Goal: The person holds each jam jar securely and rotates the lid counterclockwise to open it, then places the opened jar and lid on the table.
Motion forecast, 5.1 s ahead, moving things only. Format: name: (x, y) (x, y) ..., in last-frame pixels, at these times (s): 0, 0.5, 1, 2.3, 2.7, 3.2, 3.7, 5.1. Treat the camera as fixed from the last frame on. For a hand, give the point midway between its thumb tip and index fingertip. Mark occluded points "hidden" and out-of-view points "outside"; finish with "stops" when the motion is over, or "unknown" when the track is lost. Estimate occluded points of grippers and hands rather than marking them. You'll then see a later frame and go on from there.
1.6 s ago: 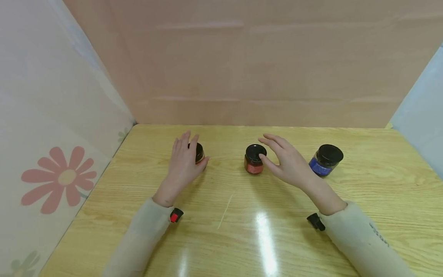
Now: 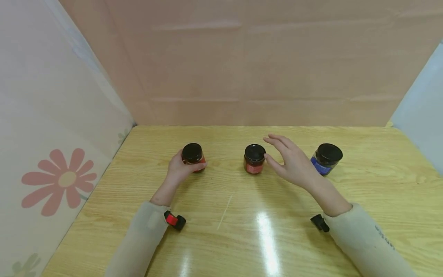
red-labeled glass jam jar: (195, 159) (194, 160) (194, 158) (206, 153) (213, 152) (223, 155) (228, 157) (241, 163)
black jar lid with white inside: (192, 152) (192, 152) (192, 150) (210, 144) (219, 145) (231, 149) (237, 152) (251, 157)
left hand: (200, 158) (200, 158) (202, 156) (216, 154) (222, 154) (232, 157) (238, 160) (249, 168)
right hand: (269, 148) (270, 149) (272, 149) (269, 149) (265, 150) (261, 151) (255, 154) (248, 155)

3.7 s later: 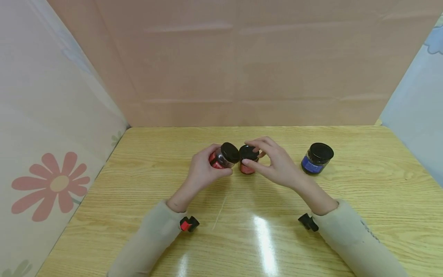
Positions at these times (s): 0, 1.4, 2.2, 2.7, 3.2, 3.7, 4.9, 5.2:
red-labeled glass jam jar: (222, 158) (235, 164) (238, 167) (237, 168) (237, 178) (236, 176) (236, 168) (236, 168)
black jar lid with white inside: (230, 152) (244, 158) (246, 160) (248, 161) (248, 169) (247, 170) (246, 161) (246, 161)
left hand: (232, 161) (243, 168) (245, 173) (246, 174) (250, 184) (249, 186) (244, 176) (244, 177)
right hand: (248, 154) (242, 156) (241, 162) (241, 163) (239, 170) (238, 172) (245, 163) (246, 163)

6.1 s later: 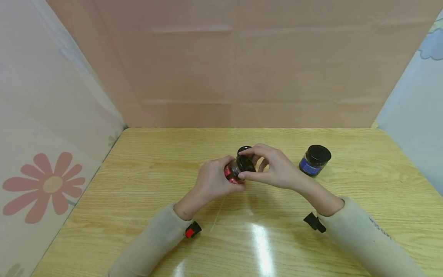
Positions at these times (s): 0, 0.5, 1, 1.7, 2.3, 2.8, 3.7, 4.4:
right hand: (244, 167) (243, 169) (242, 171) (245, 168) (249, 166) (249, 164) stops

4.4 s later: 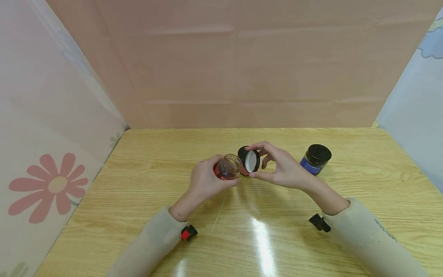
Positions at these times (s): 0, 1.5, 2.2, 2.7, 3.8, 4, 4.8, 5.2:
red-labeled glass jam jar: (227, 168) (226, 169) (221, 168) (219, 168) (209, 167) (206, 166) (199, 166) (197, 166)
black jar lid with white inside: (253, 161) (254, 163) (251, 164) (249, 161) (237, 165) (235, 165) (228, 170) (226, 171)
left hand: (237, 171) (237, 173) (231, 173) (229, 172) (219, 170) (216, 170) (209, 168) (206, 169)
right hand: (252, 164) (253, 165) (247, 166) (245, 163) (234, 166) (232, 167) (226, 172) (224, 173)

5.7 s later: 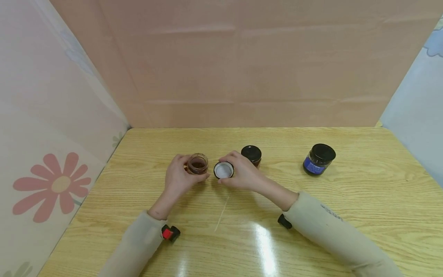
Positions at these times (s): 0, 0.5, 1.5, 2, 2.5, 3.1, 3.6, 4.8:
black jar lid with white inside: (224, 171) (219, 169) (217, 172) stops
left hand: (205, 168) (201, 165) (197, 165) (197, 166) (197, 164) (197, 163) (196, 163) (194, 155)
right hand: (221, 172) (217, 171) (216, 176) (216, 175) (214, 173) (213, 173) (213, 172) (213, 163)

